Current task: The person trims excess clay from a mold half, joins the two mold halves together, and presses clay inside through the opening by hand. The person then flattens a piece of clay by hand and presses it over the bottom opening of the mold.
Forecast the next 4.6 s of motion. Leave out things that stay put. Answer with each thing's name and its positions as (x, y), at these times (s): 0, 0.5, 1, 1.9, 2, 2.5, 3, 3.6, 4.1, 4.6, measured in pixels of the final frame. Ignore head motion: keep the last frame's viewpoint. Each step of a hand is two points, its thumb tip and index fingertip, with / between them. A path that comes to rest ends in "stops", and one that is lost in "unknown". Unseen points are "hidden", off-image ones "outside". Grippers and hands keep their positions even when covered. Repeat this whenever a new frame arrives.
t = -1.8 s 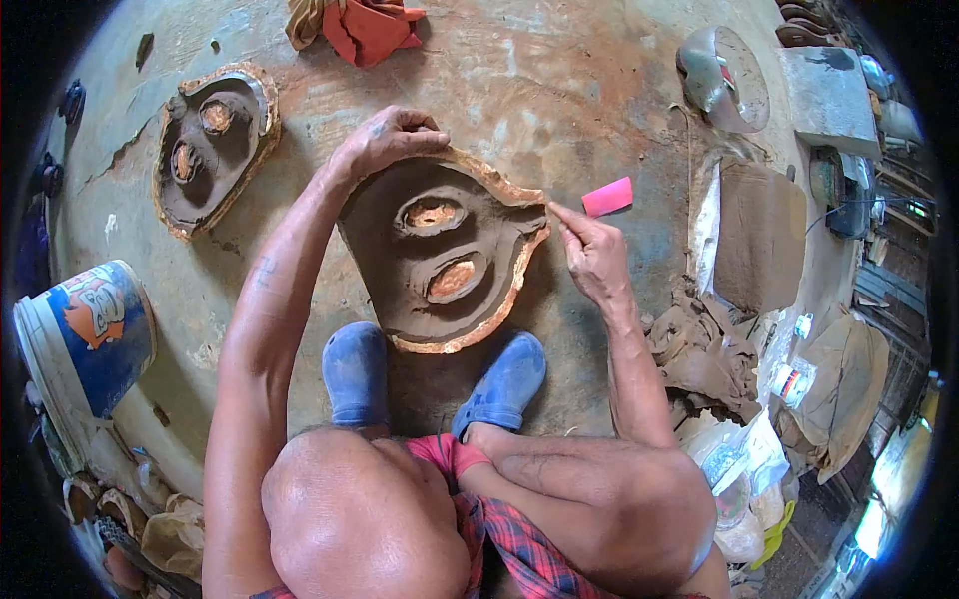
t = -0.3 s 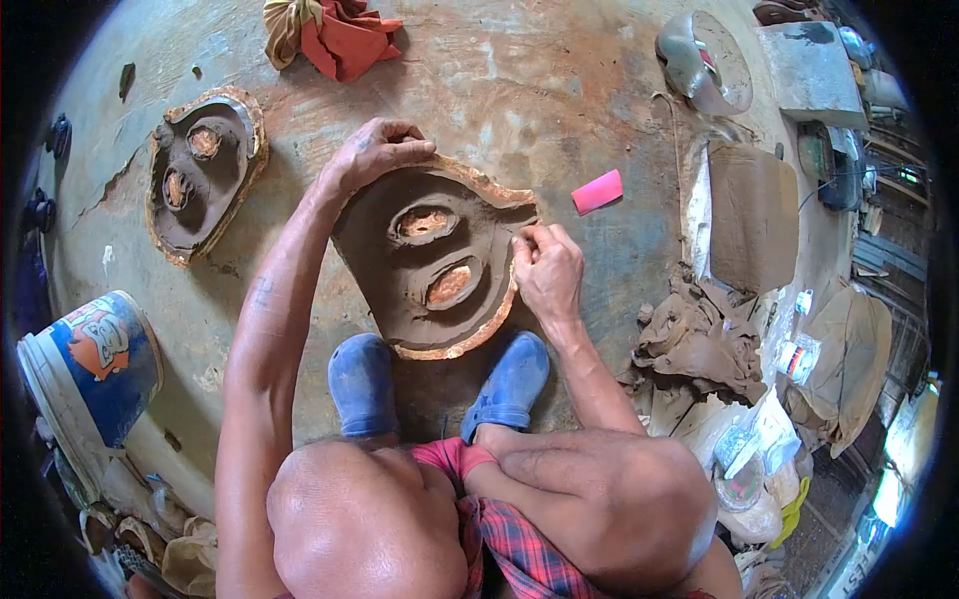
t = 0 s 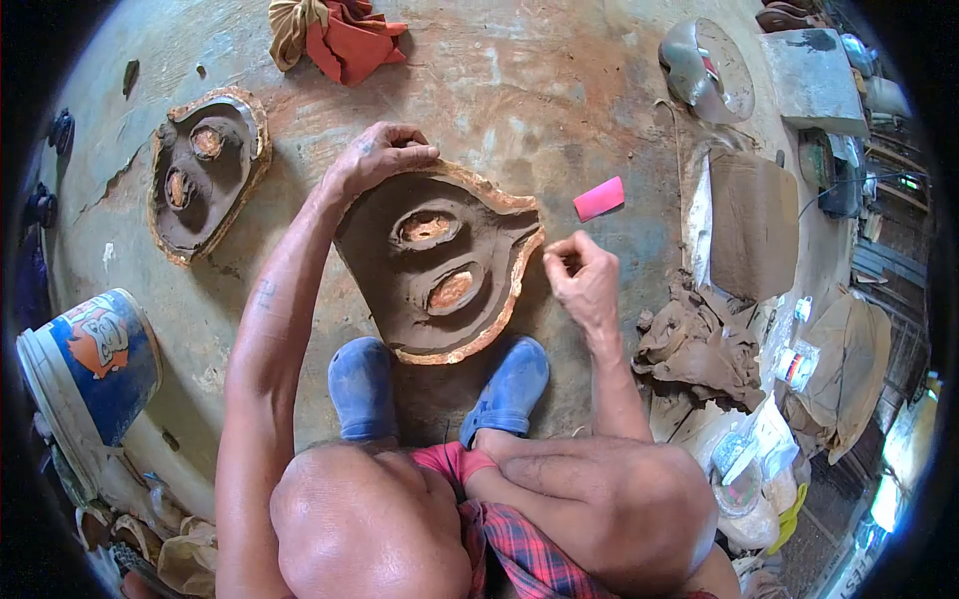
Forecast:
clay-lined plaster mold half: (437, 261) (436, 260) (438, 259) (453, 249) (451, 249) (449, 250) stops
left hand: (437, 154)/(426, 161) (437, 154)/(425, 158) (436, 153)/(425, 161) (359, 187)/(355, 194) (376, 186)/(368, 176) (451, 202)/(472, 142) (445, 203)/(463, 127) (438, 208)/(466, 150) (441, 207)/(469, 142) (438, 197)/(465, 138)
right hand: (548, 258)/(549, 250) (522, 220)/(517, 214) (619, 204)/(620, 200) (529, 188)/(532, 168) (525, 179)/(523, 160) (502, 152)/(508, 138) (509, 155)/(510, 142) (471, 201)/(489, 150) (496, 157)/(501, 141) (481, 154)/(487, 145)

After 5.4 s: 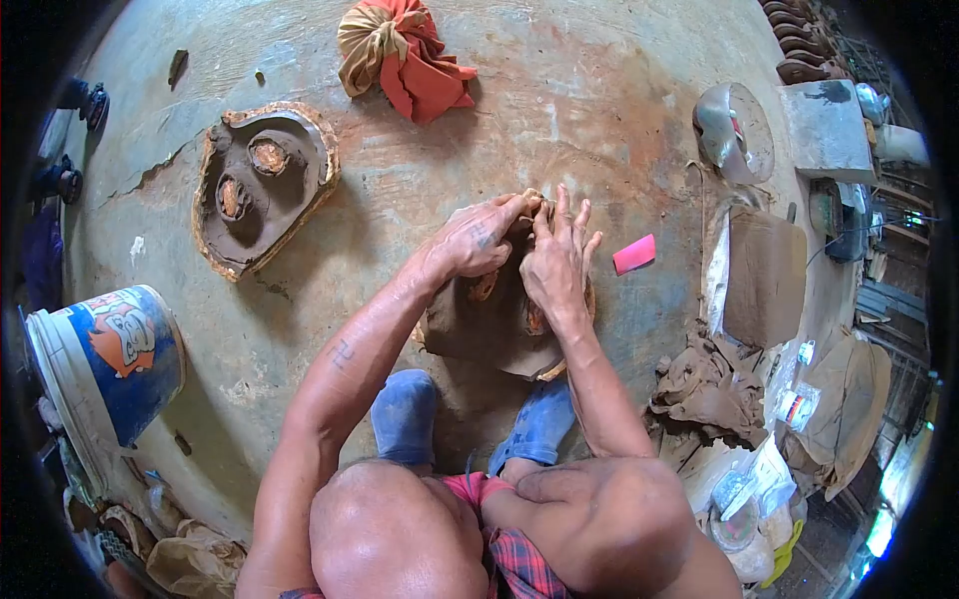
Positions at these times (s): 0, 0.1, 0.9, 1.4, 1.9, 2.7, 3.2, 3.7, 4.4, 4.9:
clay-lined plaster mold half: (503, 299) (504, 299) (503, 298) (504, 296) (509, 297) (505, 299) (496, 301) (505, 293) (531, 271) (521, 284)
pink plastic scraper: (634, 253) (634, 253) (634, 253) (634, 253) (634, 253) (634, 253) (634, 253) (634, 253) (659, 280) (450, 211)
left hand: (501, 244)/(530, 199) (503, 244)/(533, 198) (502, 241)/(533, 198) (499, 245)/(529, 201) (498, 244)/(528, 203) (497, 239)/(528, 201) (572, 326)/(616, 326) (401, 300)/(415, 312) (432, 242)/(433, 243) (475, 342)/(458, 319)
right hand: (538, 247)/(540, 207) (541, 242)/(544, 205) (538, 246)/(540, 203) (542, 246)/(545, 209) (550, 232)/(547, 197) (534, 254)/(540, 218) (590, 356)/(608, 324) (739, 345)/(764, 327) (647, 297)/(662, 292) (455, 225)/(457, 209)

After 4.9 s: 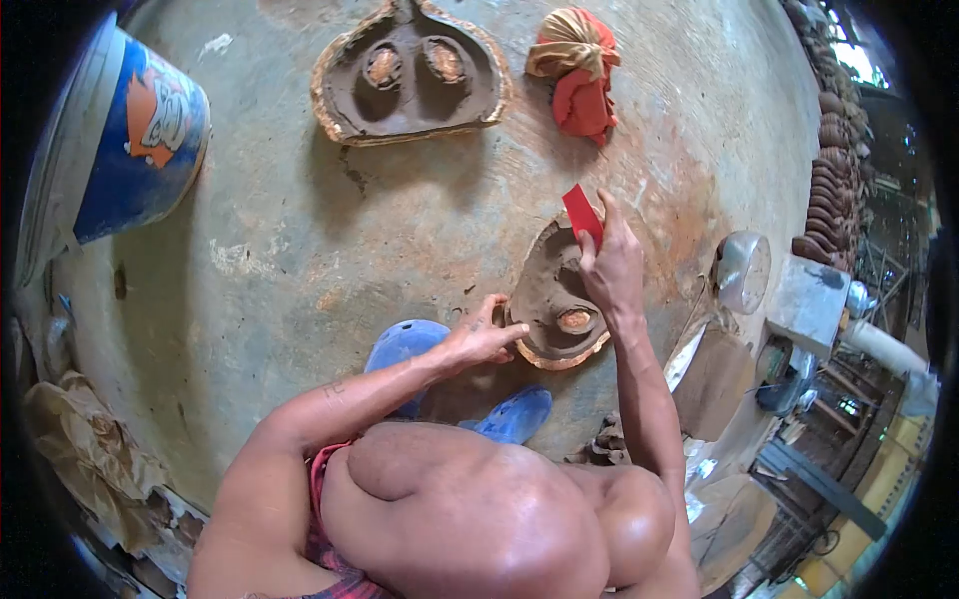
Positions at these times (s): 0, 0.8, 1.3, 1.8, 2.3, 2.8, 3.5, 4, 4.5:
pink plastic scraper: (581, 214) (542, 221) (517, 272) (504, 316) (669, 282) (651, 284) (509, 276) (499, 323) (668, 287)
strip of excess clay: hidden hidden (498, 276) (497, 308) (489, 310) (479, 313) (506, 337) (497, 338) (469, 309)
left hand: (524, 324)/(499, 299) (520, 342)/(502, 294) (518, 340)/(491, 286) (519, 336)/(495, 291) (470, 296)/(466, 282) (482, 322)/(487, 307) (527, 355)/(511, 341) (517, 349)/(507, 338) (468, 314)/(480, 297)
right hand: (588, 227)/(594, 217) (557, 244)/(549, 208) (530, 283)/(515, 259) (525, 320)/(502, 302) (672, 288)/(681, 270) (653, 296)/(671, 269) (525, 280)/(515, 267) (516, 334)/(505, 319) (673, 294)/(675, 280)

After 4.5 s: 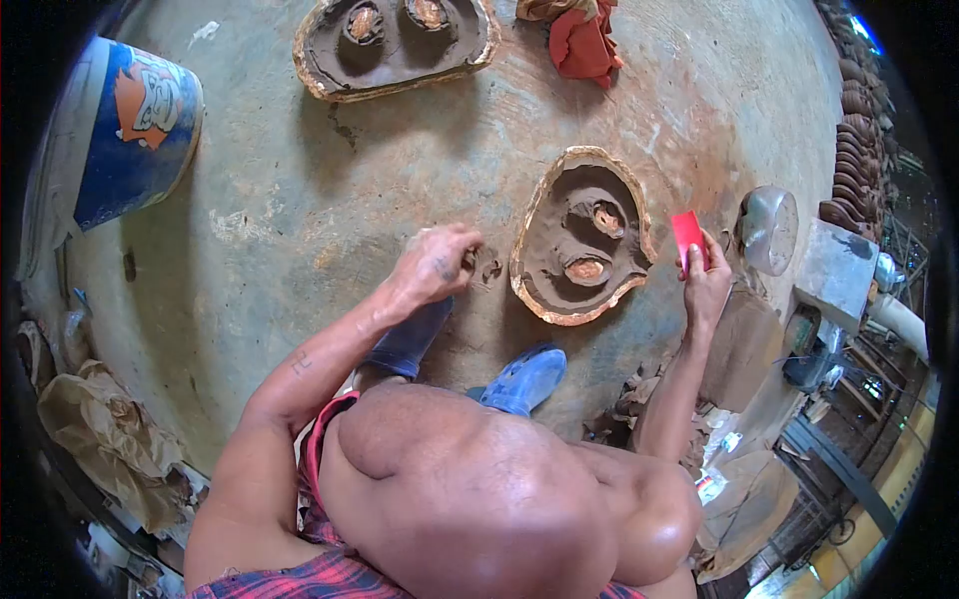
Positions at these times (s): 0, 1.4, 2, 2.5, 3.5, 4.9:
clay-lined plaster mold half: (581, 237) (581, 237) (574, 227) (565, 237) (533, 256) (534, 271)
clay-lined plaster mold half: (396, 42) (396, 42) (396, 42) (396, 42) (396, 42) (524, 142)
pink plastic scraper: (688, 237) (704, 268) (686, 257) (676, 249) stops
left hand: (467, 264)/(480, 246) (589, 421)/(573, 415) (517, 273)/(516, 284) (487, 213)/(493, 211) (336, 144)/(342, 161) (397, 136)/(433, 123)
right hand: (693, 244)/(694, 229) (745, 472)/(746, 468) (677, 281)/(670, 268) (643, 305)/(623, 297) (618, 240)/(620, 176) (636, 144)/(597, 125)

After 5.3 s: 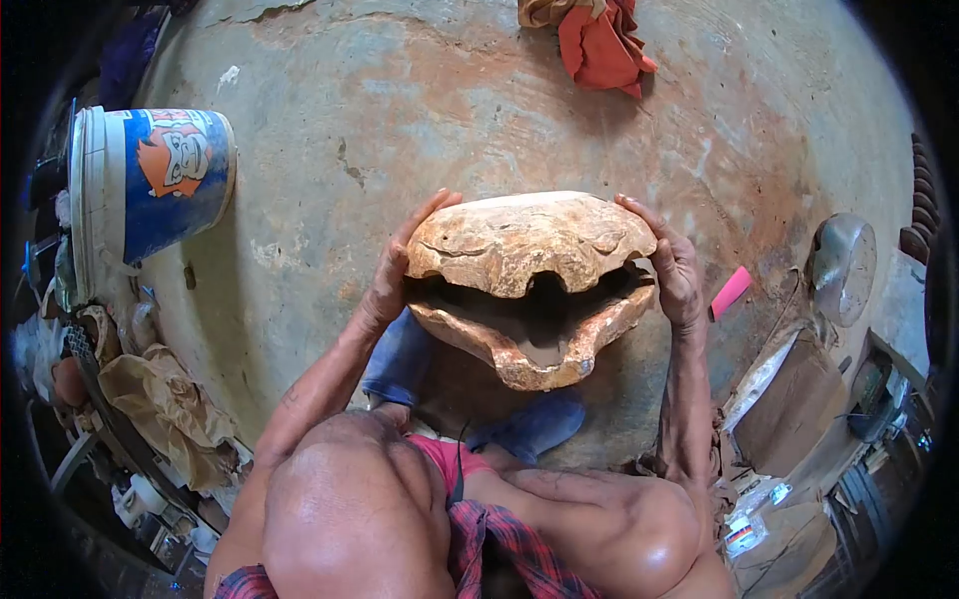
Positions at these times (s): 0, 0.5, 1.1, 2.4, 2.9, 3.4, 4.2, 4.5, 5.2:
clay-lined plaster mold half: (532, 329) (529, 336) (527, 332) (534, 348) (538, 330) (546, 300) (581, 271) (590, 264) (600, 258)
clay-lined plaster mold half: (529, 243) (532, 261) (532, 266) (538, 279) (544, 271) (560, 235) hidden hidden hidden
left hand: (391, 247)/(445, 192) (386, 272)/(442, 210) (354, 261)/(438, 226) (494, 352)/(490, 252) (489, 351)/(468, 255) (486, 334)/(484, 216) (599, 208)/(557, 186) (594, 217)/(561, 181) (596, 219)/(560, 184)
right hand: (661, 241)/(627, 201) (657, 259)/(625, 220) (692, 277)/(621, 223) (637, 366)/(617, 255) (655, 352)/(628, 251) (690, 335)/(641, 270) (696, 261)/(657, 284) (688, 250)/(663, 261) (681, 251)/(661, 261)

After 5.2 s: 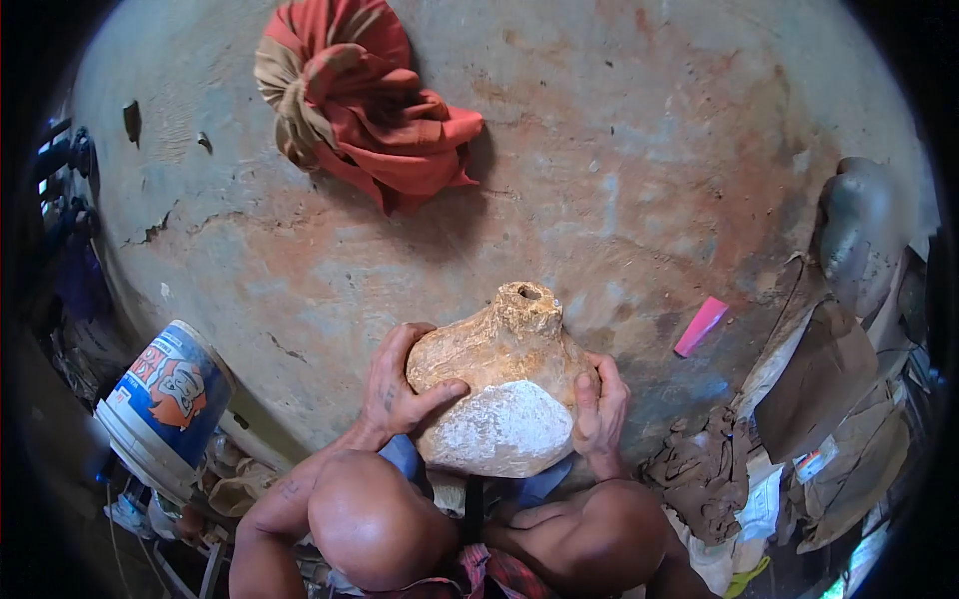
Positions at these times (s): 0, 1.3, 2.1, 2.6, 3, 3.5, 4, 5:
clay-lined plaster mold half: (498, 397) (517, 344) (511, 365) (528, 235) (566, 321) stops
clay-lined plaster mold half: hidden (508, 368) (511, 364) (518, 263) (548, 339) stops
lump of brown clay: hidden hidden hidden hidden hidden hidden (713, 540) (641, 537)
left hand: (465, 388)/(435, 335) (434, 345)/(440, 320) (413, 380)/(438, 339) (438, 321)/(406, 276) (481, 454)/(568, 410) (577, 425)/(634, 385) (577, 423)/(626, 379) (680, 526)/(675, 501)
right hand: (580, 376)/(580, 356) (394, 503)/(405, 485) (642, 453)/(609, 403) (730, 358)/(705, 324) (537, 443)/(536, 438) (719, 571)/(721, 575) (716, 536)/(717, 544) (623, 547)/(649, 553)

